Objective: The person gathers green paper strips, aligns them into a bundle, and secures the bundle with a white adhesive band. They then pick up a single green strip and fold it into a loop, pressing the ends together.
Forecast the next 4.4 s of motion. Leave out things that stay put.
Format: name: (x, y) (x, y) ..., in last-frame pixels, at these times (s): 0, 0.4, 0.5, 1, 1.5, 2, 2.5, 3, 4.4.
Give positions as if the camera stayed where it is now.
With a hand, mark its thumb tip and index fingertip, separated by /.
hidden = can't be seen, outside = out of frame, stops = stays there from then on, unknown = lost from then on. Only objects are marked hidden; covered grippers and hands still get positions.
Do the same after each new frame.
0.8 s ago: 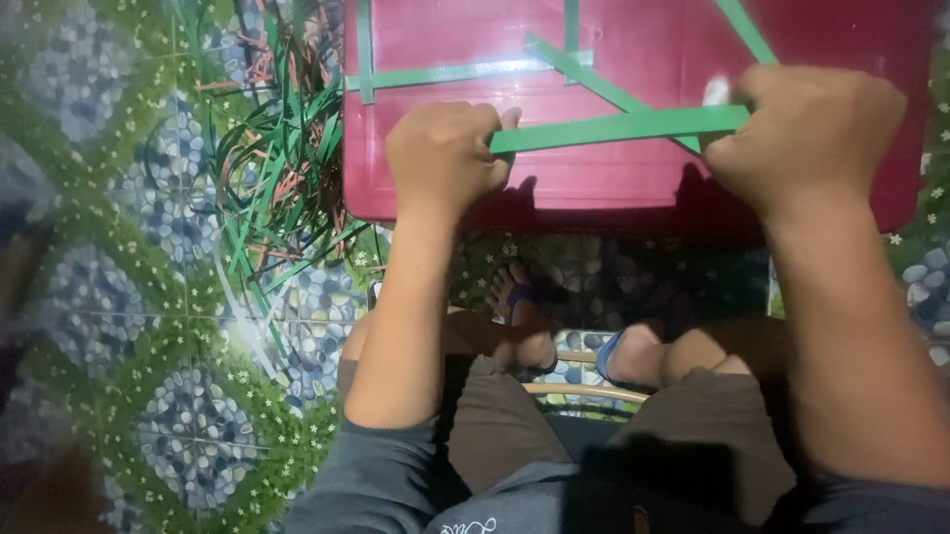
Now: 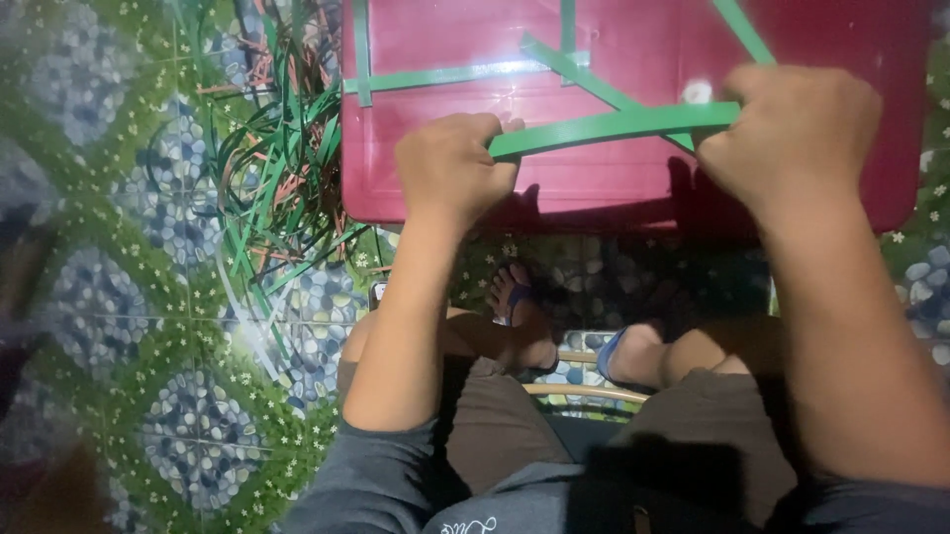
green plastic strip: (615, 125) (617, 125) (617, 115) (621, 118) (620, 128) (612, 145) (608, 153) (615, 156) (629, 142)
small white wad: (698, 93) (704, 93) (701, 85) (712, 86) (716, 90) (685, 116) (668, 126) (674, 126) (693, 112)
left hand: (496, 153)/(488, 167) (499, 149)/(489, 172) (516, 146)/(518, 167) (516, 139)/(511, 165) (484, 156)/(479, 170) (533, 174)/(509, 165) (549, 184)/(516, 184) (584, 188)/(525, 188) (584, 167)/(546, 167)
right hand: (734, 134)/(738, 113) (718, 130)/(726, 115) (701, 126)/(705, 125) (696, 116)/(734, 127) (733, 117)/(753, 128) (699, 143)/(718, 145) (675, 154)/(697, 158) (696, 152)/(705, 146) (696, 140)/(724, 139)

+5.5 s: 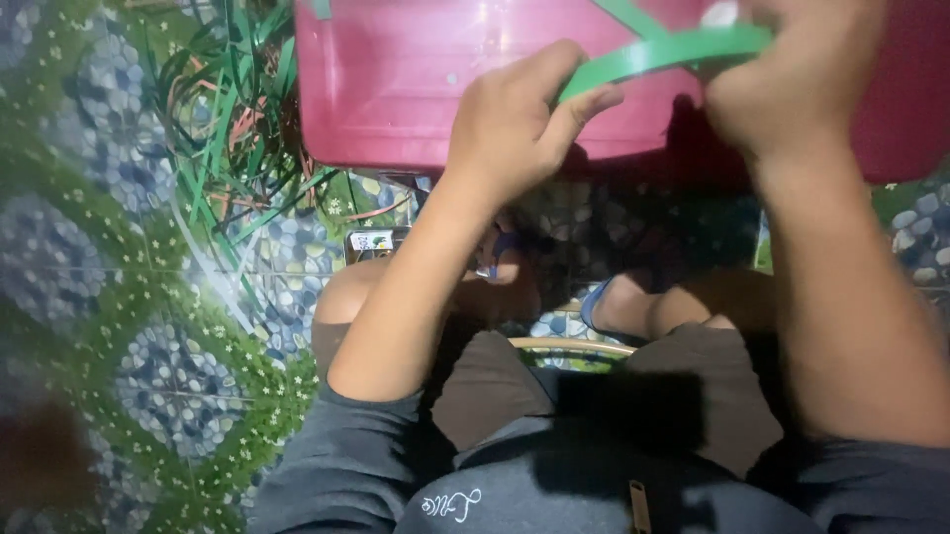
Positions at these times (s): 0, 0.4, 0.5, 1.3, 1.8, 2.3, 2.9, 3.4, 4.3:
green plastic strip: (658, 52) (654, 58) (655, 60) (619, 101) (627, 97) (627, 91) (646, 85) (639, 93) (645, 63)
small white wad: (720, 15) (715, 23) (729, 16) (647, 73) (654, 69) (658, 60) (676, 47) (676, 54) (741, 17)
left hand: (612, 94)/(563, 101) (607, 96)/(554, 102) (607, 99)/(555, 98) (614, 126)/(564, 115) (610, 124)/(558, 111) (607, 117)/(556, 108) (621, 121)/(575, 111) (623, 120)/(571, 115) (570, 102)/(506, 86)
right hand: (716, 50)/(736, 46) (722, 57)/(734, 35) (725, 45)/(755, 32) (679, 89)/(681, 80) (692, 94)/(707, 84) (671, 94)/(685, 76) (667, 53)/(713, 91) (675, 69)/(707, 83) (756, 50)/(781, 47)

